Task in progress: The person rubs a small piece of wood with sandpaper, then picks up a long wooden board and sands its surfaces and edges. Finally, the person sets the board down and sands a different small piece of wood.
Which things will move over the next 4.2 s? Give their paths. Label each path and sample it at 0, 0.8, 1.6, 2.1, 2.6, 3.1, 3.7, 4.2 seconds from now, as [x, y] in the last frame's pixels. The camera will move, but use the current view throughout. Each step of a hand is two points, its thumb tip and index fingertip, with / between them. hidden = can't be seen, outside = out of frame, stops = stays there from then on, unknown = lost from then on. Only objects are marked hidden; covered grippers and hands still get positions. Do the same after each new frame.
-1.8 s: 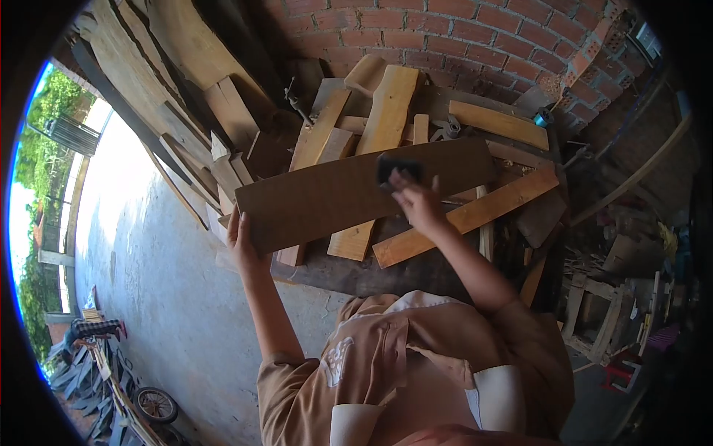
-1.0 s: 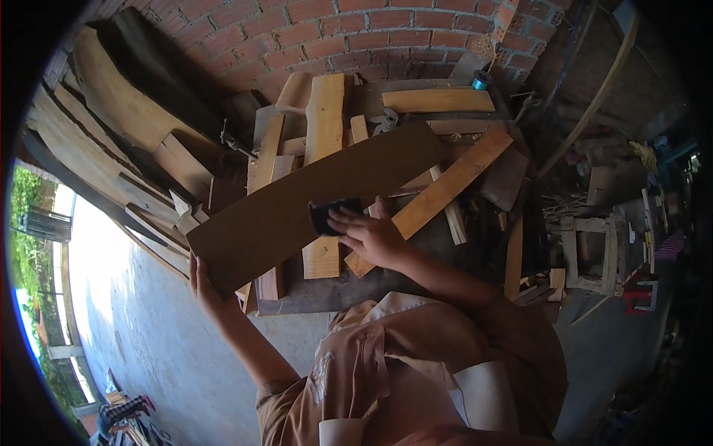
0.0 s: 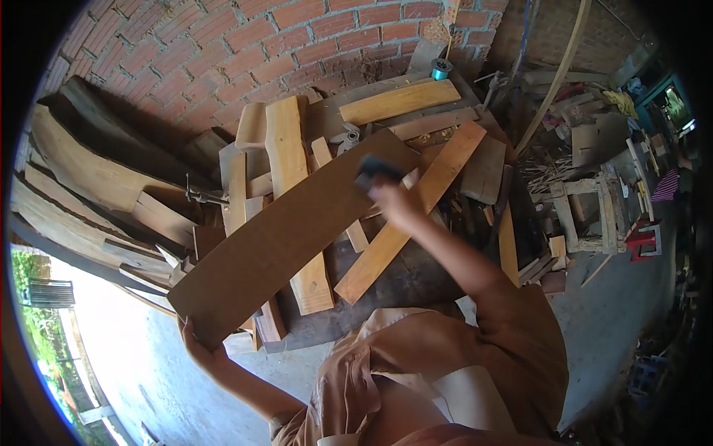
long wide brown wooden board: [299, 227] [297, 228] [292, 231] [291, 233] [288, 233] [285, 235] [282, 235] [278, 236]
black sandpaper piece: [379, 175] [344, 204] [343, 185] [352, 167] [380, 142] [394, 134] [339, 165] [328, 173]
left hand: [186, 320]/[179, 305] [188, 317]/[185, 303] [187, 317]/[181, 301] [186, 318]/[182, 301] [179, 314]/[173, 296] [174, 317]/[172, 298] [174, 317]/[169, 297] [170, 322]/[167, 302]
right hand: [374, 191]/[374, 190] [350, 221]/[350, 218] [346, 203]/[343, 196] [357, 184]/[359, 179] [378, 160]/[378, 156] [382, 151]/[387, 152] [350, 189]/[342, 174] [347, 191]/[332, 178]

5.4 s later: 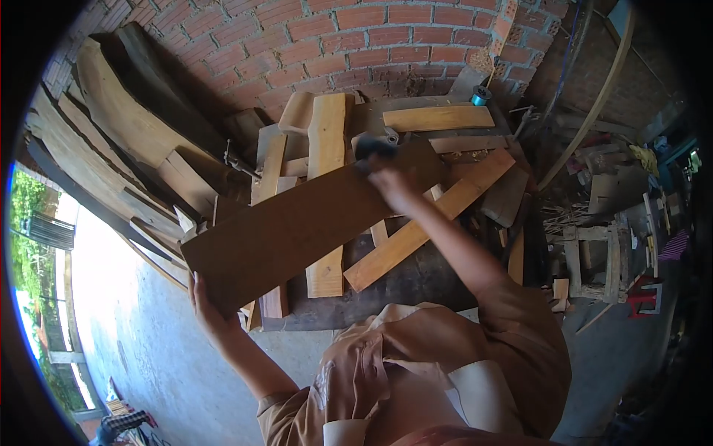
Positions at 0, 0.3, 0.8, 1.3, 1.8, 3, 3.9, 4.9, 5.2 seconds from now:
long wide brown wooden board: [312, 219] [317, 216] [318, 221] [316, 223] [315, 226] [316, 233] stops
black sandpaper piece: [375, 151] [403, 140] [385, 139] [383, 146] [363, 171] [409, 178] [409, 179] [330, 248] [379, 183]
left hand: [198, 277]/[196, 258] [197, 277]/[196, 260] [203, 285]/[202, 268] [204, 285]/[205, 267] [204, 283]/[205, 263] [212, 291]/[211, 271] [211, 291]/[209, 269] [200, 283]/[205, 263] [194, 293]/[208, 268]
right hand: [372, 179]/[369, 167] [393, 160]/[391, 160] [376, 156]/[374, 152] [364, 176]/[359, 174] [365, 202]/[361, 199] [408, 201]/[407, 188] [402, 205]/[401, 189] [356, 257]/[345, 238] [382, 210]/[378, 192]

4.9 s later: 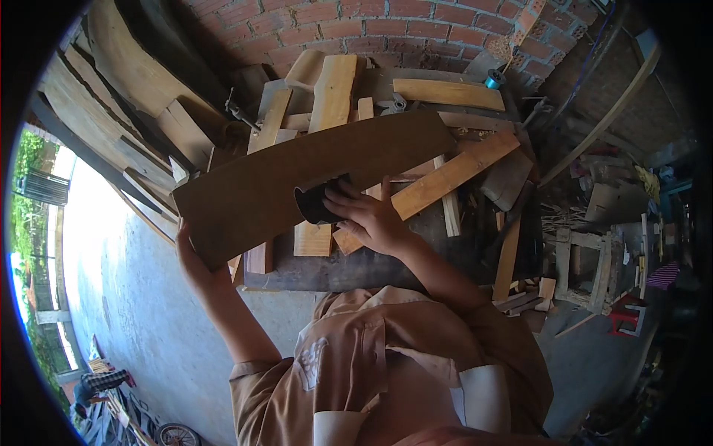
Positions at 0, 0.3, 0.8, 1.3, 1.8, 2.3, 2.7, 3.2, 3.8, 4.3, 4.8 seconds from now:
long wide brown wooden board: [312, 178] [311, 184] [297, 192] [274, 211] [278, 212] [282, 208] [277, 211] [284, 208] [297, 205] [302, 199] [324, 187]
black sandpaper piece: [323, 200] [381, 142] [328, 143] [270, 161] [258, 189] [248, 238] [328, 163] [355, 150] [280, 218] [296, 201] [474, 142]
left hand: [182, 222]/[191, 203] [175, 232]/[193, 208] [185, 230]/[198, 214] [193, 239]/[209, 220] [194, 244]/[213, 225] [189, 247]/[211, 226] [194, 244]/[213, 227] [197, 247]/[213, 229] [206, 245]/[214, 233] [205, 241]/[210, 228] [213, 243]/[213, 230]
right hand: [349, 213]/[340, 191] [381, 169]/[379, 151] [332, 171]/[328, 156] [277, 189]/[275, 173] [268, 215]/[267, 198] [267, 265]/[254, 249] [329, 187]/[326, 173] [351, 170]/[353, 163] [298, 238]/[292, 228] [312, 229]/[302, 215] [473, 144]/[468, 149]

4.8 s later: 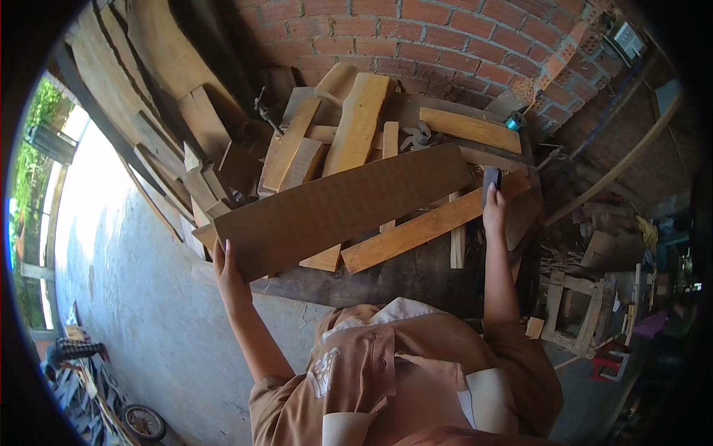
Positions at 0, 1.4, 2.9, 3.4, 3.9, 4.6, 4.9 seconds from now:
long wide brown wooden board: [345, 205] [359, 171] [346, 189] [347, 182] [330, 200] [323, 189] [320, 185]
black sandpaper piece: [491, 182] [477, 134] [458, 171] [453, 171] [443, 171] [381, 190] [402, 178]
left hand: [226, 241]/[227, 229] [170, 229]/[183, 221] [218, 223]/[208, 201] [205, 215]/[195, 189] [189, 246]/[181, 222] [177, 219]/[172, 197] [175, 217]/[171, 195]
right hand: [490, 184]/[484, 188] [489, 128]/[481, 132] [445, 181]/[448, 188] [442, 181]/[445, 185] [433, 184]/[433, 189] [392, 212]/[387, 204] [399, 200]/[398, 198]

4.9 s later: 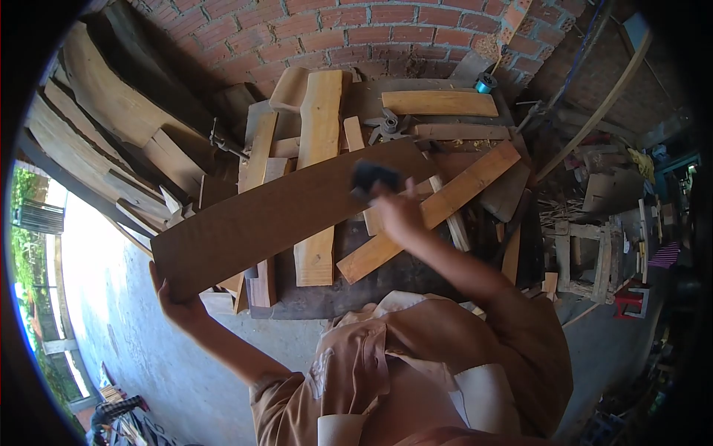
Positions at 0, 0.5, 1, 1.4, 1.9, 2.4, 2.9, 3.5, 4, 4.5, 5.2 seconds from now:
black sandpaper piece: [374, 180] [355, 189] [362, 182] [358, 181] [364, 171] [417, 141] [403, 137] [393, 132] [403, 138] [410, 150] [392, 172]
left hand: [163, 284]/[153, 261] [156, 280]/[146, 257] [159, 283]/[149, 260] [162, 285]/[153, 263] [158, 289]/[155, 265] [165, 288]/[159, 271] [168, 284]/[159, 269] [174, 289]/[165, 274] [169, 286]/[160, 270] stops
right hand: [376, 203]/[375, 200] [370, 202]/[370, 196] [371, 197]/[372, 190] [363, 201]/[363, 194] [371, 191]/[377, 189] [405, 153]/[412, 156] [395, 151]/[399, 154] [391, 151]/[391, 150] [401, 155]/[401, 155] [402, 171]/[404, 166] [392, 192]/[393, 189]

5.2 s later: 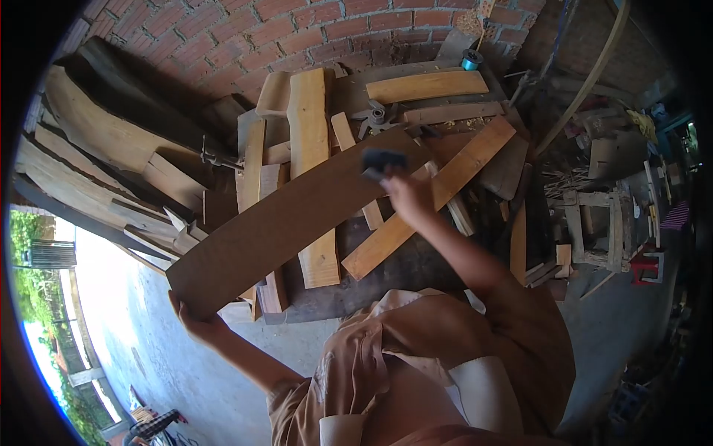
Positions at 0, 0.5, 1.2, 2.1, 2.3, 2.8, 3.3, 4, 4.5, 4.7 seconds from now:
long wide brown wooden board: [300, 215] [299, 216] [283, 246] [296, 270] [300, 271] [299, 271] [302, 264] [305, 252] stops
black sandpaper piece: [383, 164] [417, 147] [374, 168] [275, 293] [363, 166] [381, 165] [385, 180] [308, 282] [300, 288] [387, 177]
left hand: [179, 305]/[170, 290] [183, 307]/[174, 292] [200, 326]/[191, 308] [234, 328]/[239, 315] [237, 329]/[242, 317] [234, 332]/[238, 318] [231, 331]/[234, 316] [225, 326]/[226, 311] [227, 324]/[229, 310] [230, 325]/[233, 312]
right hand: [386, 184]/[387, 181] [412, 161]/[418, 162] [383, 193]/[386, 185] [295, 313]/[280, 306] [350, 190]/[352, 179] [367, 184]/[373, 174] [382, 201]/[377, 186] [323, 305]/[307, 295] [318, 307]/[305, 294] [373, 196]/[375, 178]

